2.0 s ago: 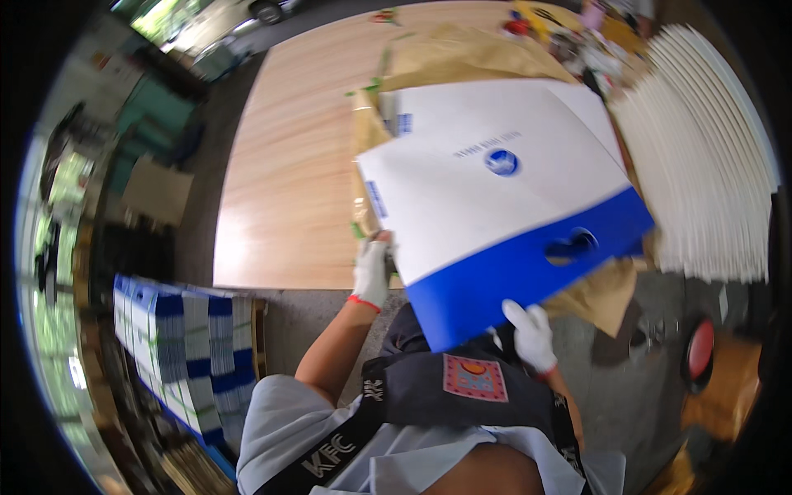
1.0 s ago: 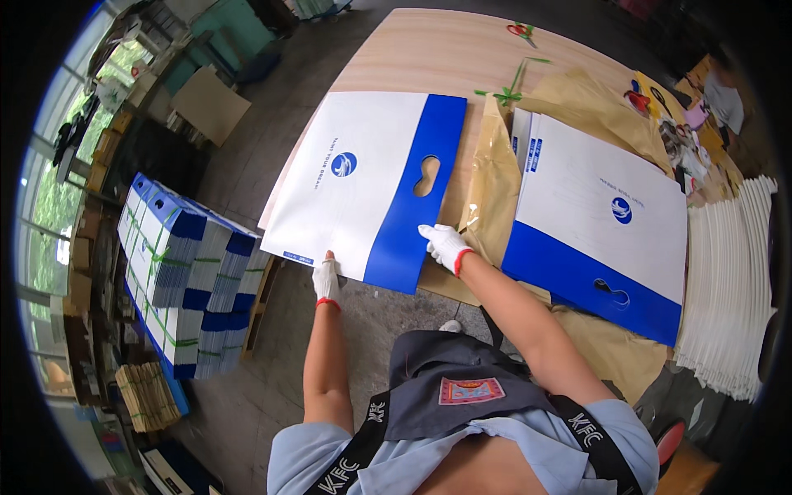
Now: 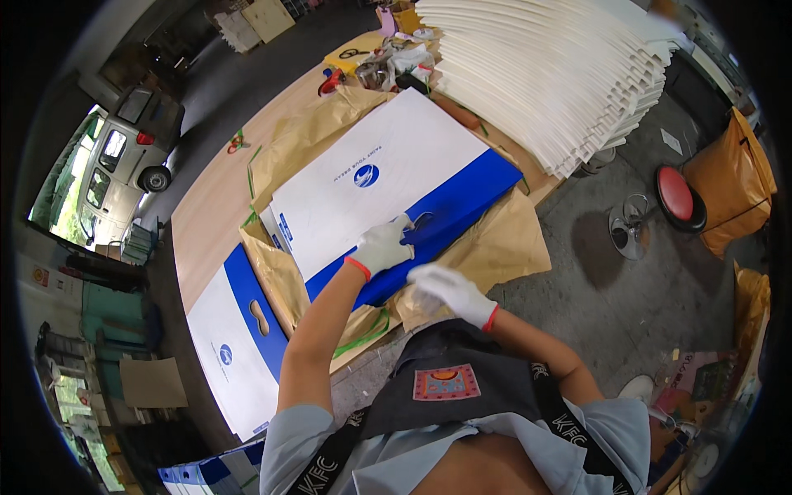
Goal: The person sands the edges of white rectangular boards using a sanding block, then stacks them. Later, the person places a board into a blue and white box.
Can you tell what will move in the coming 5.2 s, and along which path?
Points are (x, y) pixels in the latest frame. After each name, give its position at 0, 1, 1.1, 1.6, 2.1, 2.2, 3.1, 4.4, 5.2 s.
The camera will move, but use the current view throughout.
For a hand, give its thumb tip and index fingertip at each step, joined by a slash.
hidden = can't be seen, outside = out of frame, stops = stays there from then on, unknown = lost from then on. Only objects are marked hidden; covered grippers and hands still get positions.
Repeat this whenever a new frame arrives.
blue and white paper bag: (384, 196) (357, 165) (366, 172) (360, 176) (332, 205) (336, 208) (330, 212) (359, 213) (366, 196)
white rectangular board: hidden outside outside outside (460, 236) (463, 249) (459, 244) (484, 259) (454, 239)
left hand: (411, 247)/(407, 227) (394, 176)/(385, 144) (401, 179)/(395, 150) (395, 184)/(399, 158) (381, 225)/(375, 217) (380, 233)/(371, 221) (372, 211)/(373, 204) (411, 219)/(417, 188) (435, 202)/(435, 176)
right hand: (423, 277)/(416, 278) (640, 46)/(651, 31) (640, 46)/(645, 34) (515, 24)/(521, 19) (365, 340)/(372, 325) (389, 310)/(390, 299) (542, 210)/(534, 198) (569, 241)/(565, 231) (486, 199)/(484, 189)

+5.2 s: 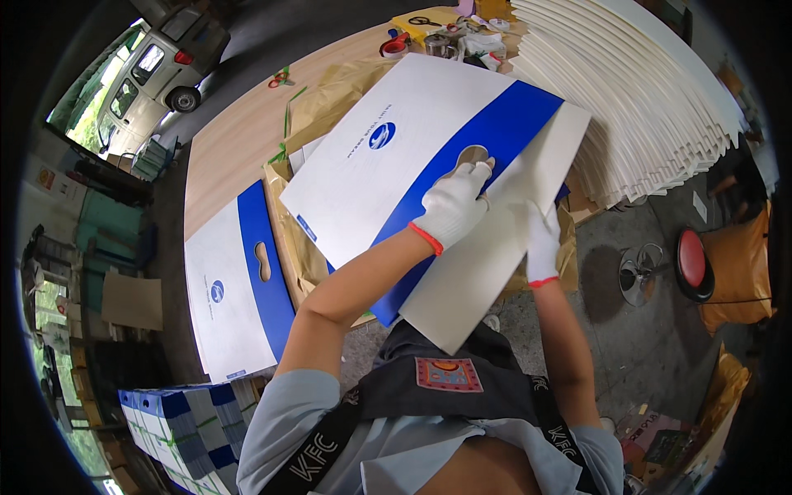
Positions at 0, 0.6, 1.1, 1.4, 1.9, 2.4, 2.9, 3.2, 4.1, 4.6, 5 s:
blue and white paper bag: (415, 167) (427, 190) (418, 200) (405, 216) (222, 268) (239, 288) (242, 281) stops
blue and white paper bag: (482, 102) (482, 102) (482, 102) (482, 102) (482, 102) (482, 102) (482, 102) (482, 102) (411, 183) (417, 188) (425, 197)
brown wrapping paper: (328, 105) (328, 105) (328, 105) (328, 105) (328, 105) (328, 105) (328, 105) (328, 105) (504, 262) (496, 260) (497, 261)
left hand: (485, 194)/(493, 169) (502, 245)/(510, 215) (334, 270)/(321, 260) (313, 263)/(319, 262) (227, 348)/(223, 339) (266, 355)/(251, 363) (390, 270)/(394, 246) (462, 254)/(461, 225) (444, 255)/(440, 225) (443, 267)/(439, 235) (440, 277)/(443, 243)
right hand: (531, 206)/(530, 195) (462, 217)/(457, 209) (424, 298)/(420, 311) (411, 315)/(404, 322) (299, 298)/(306, 304) (297, 316)/(297, 312) (524, 249)/(559, 242) (504, 242)/(539, 237) (514, 265)/(532, 248) (488, 252)/(500, 260) (485, 263)/(482, 255)

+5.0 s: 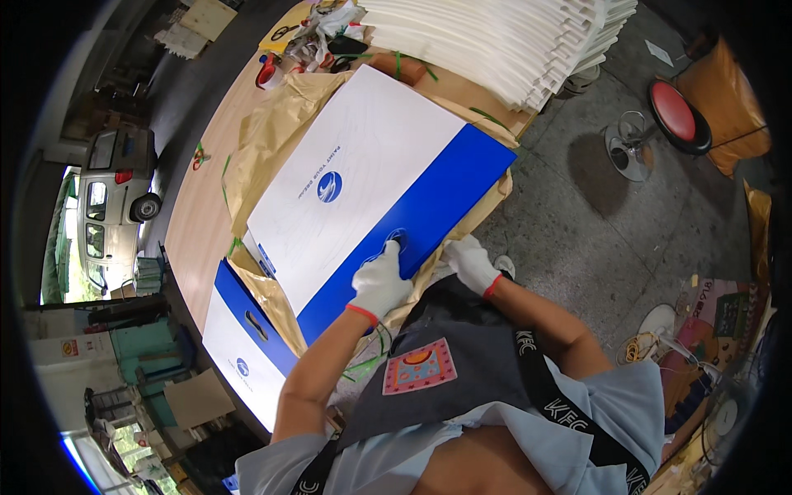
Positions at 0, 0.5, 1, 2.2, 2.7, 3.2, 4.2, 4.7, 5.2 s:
blue and white paper bag: (365, 202) (353, 196) (353, 195) (322, 188) (330, 181) (297, 199) (294, 214) (296, 194) (321, 191)
white rectangular board: hidden hidden hidden outside outside (403, 109) (462, 225) (463, 231) (463, 216)
brown wrapping paper: (452, 238) (440, 219) (419, 258) stops
left hand: (401, 284)/(390, 249) (415, 252)/(393, 224) (387, 240)/(382, 219) (363, 212)/(352, 181) (372, 202)/(371, 170) (318, 165)/(344, 155) (332, 197)/(326, 170) (346, 192)/(342, 158) (397, 204)/(398, 169)
right hand: (446, 240)/(441, 232) (445, 238)/(444, 247) (448, 259)/(441, 254) unknown

